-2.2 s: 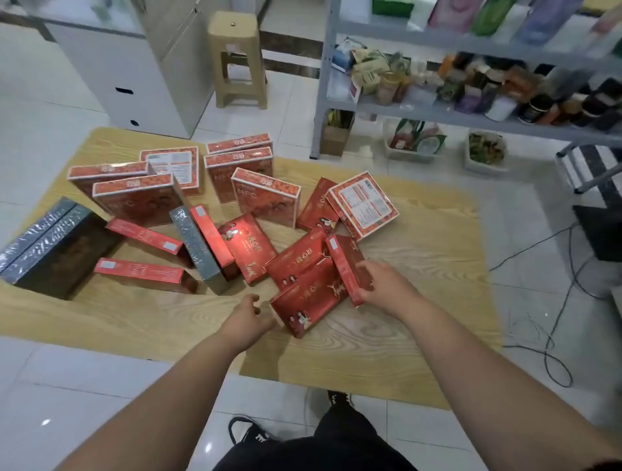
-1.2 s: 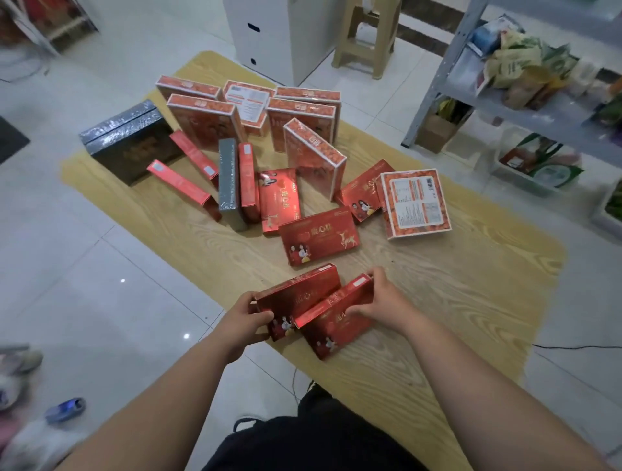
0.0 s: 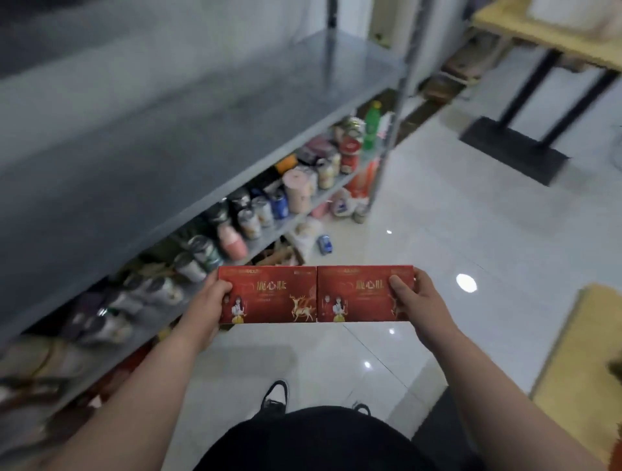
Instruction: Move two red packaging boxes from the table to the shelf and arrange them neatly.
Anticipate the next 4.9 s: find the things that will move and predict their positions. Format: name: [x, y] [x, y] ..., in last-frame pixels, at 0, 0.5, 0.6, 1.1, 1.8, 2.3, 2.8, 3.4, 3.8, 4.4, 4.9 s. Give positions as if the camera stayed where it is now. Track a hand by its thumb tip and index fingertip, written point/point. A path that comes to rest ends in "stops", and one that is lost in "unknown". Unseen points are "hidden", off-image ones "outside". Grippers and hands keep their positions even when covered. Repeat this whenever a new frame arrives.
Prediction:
red box with deer print: [268, 294] [80, 368] outside outside outside outside outside outside outside outside outside
red box with deer print: [365, 293] [212, 280] [143, 282] outside outside outside outside outside outside stops
left hand: [228, 286]/[239, 275] outside outside unknown
right hand: [392, 276]/[397, 270] [218, 249]/[228, 235] [141, 244]/[161, 225] outside outside outside outside outside outside outside [43, 301]/[46, 272]

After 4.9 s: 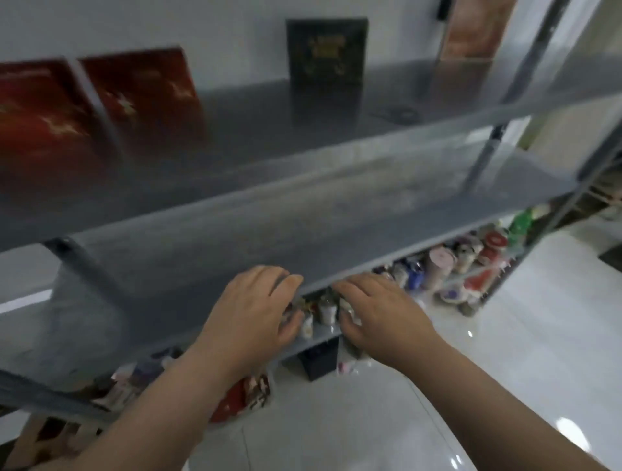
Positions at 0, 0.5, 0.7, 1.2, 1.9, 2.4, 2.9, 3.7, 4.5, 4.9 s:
red box with deer print: hidden hidden outside outside outside outside outside outside [477, 367] [396, 339]
red box with deer print: hidden hidden outside outside outside outside outside outside [591, 463] [497, 352]
left hand: [298, 312]/[295, 283] [475, 452]/[471, 421] outside outside outside outside outside outside [452, 332]/[456, 340] [356, 319]/[366, 323]
right hand: [347, 314]/[339, 291] outside/[506, 466] outside outside unknown

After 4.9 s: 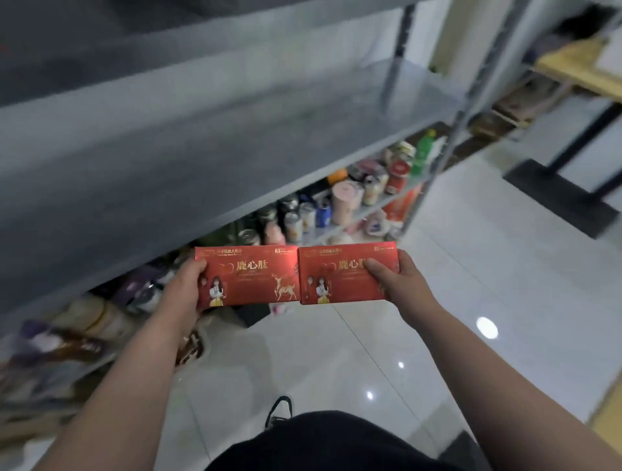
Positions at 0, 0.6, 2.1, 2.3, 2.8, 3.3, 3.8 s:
red box with deer print: [247, 276] outside outside outside outside outside hidden
red box with deer print: [349, 273] [84, 214] outside outside outside outside outside
left hand: [207, 262]/[216, 265] outside outside outside outside outside [152, 292]/[155, 266]
right hand: [366, 261]/[374, 255] [91, 181]/[107, 111] outside outside outside outside [213, 298]/[214, 278]

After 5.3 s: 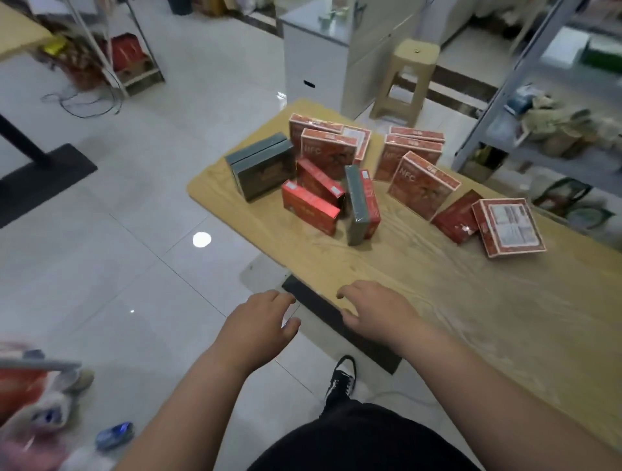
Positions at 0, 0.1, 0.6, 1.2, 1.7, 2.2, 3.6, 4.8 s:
red box with deer print: [311, 207] [311, 207] [311, 207] [310, 207] [283, 222] [243, 258] outside hidden
red box with deer print: [320, 181] [320, 181] [320, 181] [309, 170] [308, 195] [294, 226] outside hidden
left hand: [297, 312]/[296, 292] [304, 289]/[302, 270] [295, 219]/[293, 202] [289, 194]/[295, 193] [250, 222]/[259, 214] [224, 260]/[213, 255] outside unknown
right hand: [341, 306]/[337, 291] [343, 281]/[338, 267] [335, 216]/[331, 205] [327, 187]/[323, 175] [322, 219]/[319, 196] [307, 240]/[309, 224] outside unknown

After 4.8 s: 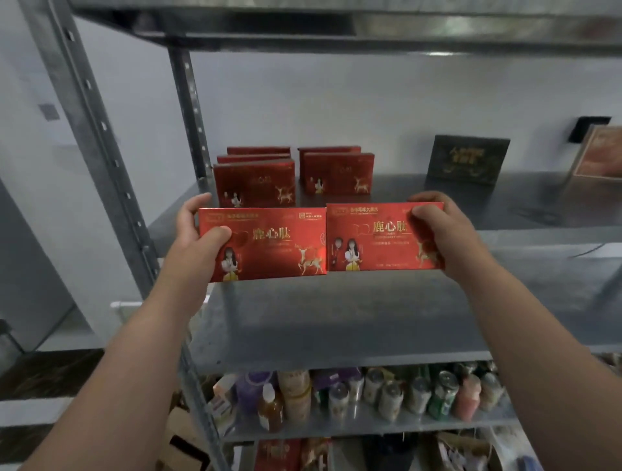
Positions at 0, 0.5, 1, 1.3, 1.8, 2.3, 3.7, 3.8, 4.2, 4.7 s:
red box with deer print: [262, 244] [366, 184] [359, 181] [358, 180] [363, 177] [357, 176] hidden hidden hidden hidden
red box with deer print: [384, 236] [435, 181] [423, 173] [403, 165] [403, 160] [416, 153] hidden hidden hidden hidden
left hand: [227, 228]/[215, 196] [339, 174]/[336, 151] [349, 193]/[350, 162] [346, 194]/[347, 162] [352, 182]/[348, 154] [404, 229]/[393, 208] outside outside outside unknown
right hand: [413, 209]/[411, 203] [454, 164]/[455, 154] [428, 180]/[428, 156] [413, 168]/[412, 150] [410, 167]/[410, 150] [429, 229]/[424, 214] outside outside outside unknown

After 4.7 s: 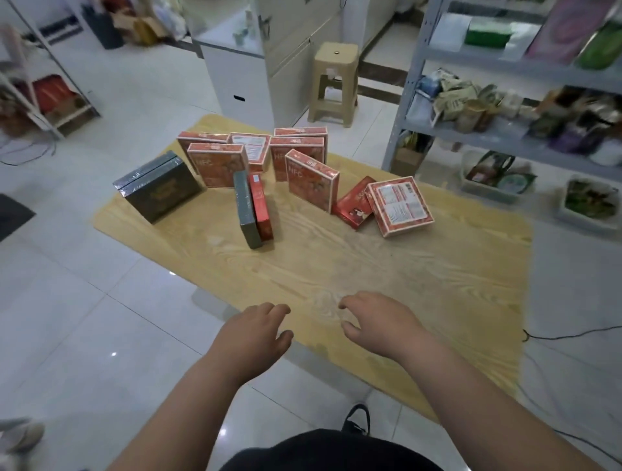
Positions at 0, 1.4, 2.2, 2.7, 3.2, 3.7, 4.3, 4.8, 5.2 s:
red box with deer print: [260, 205] [270, 195] [303, 271] [283, 273] [265, 281] [199, 334] outside outside hidden
red box with deer print: [357, 203] [347, 217] [351, 278] [346, 283] [337, 288] [306, 301] [102, 343] outside outside
left hand: [292, 324]/[291, 301] [277, 225]/[287, 222] [284, 285]/[292, 262] [252, 281]/[260, 269] [239, 287]/[240, 272] [163, 358]/[162, 336] outside outside unknown
right hand: [341, 317]/[339, 301] [336, 246]/[337, 224] [353, 291]/[341, 249] [348, 297]/[331, 259] [330, 273]/[331, 246] [317, 275]/[322, 265] [91, 312]/[99, 297] outside outside

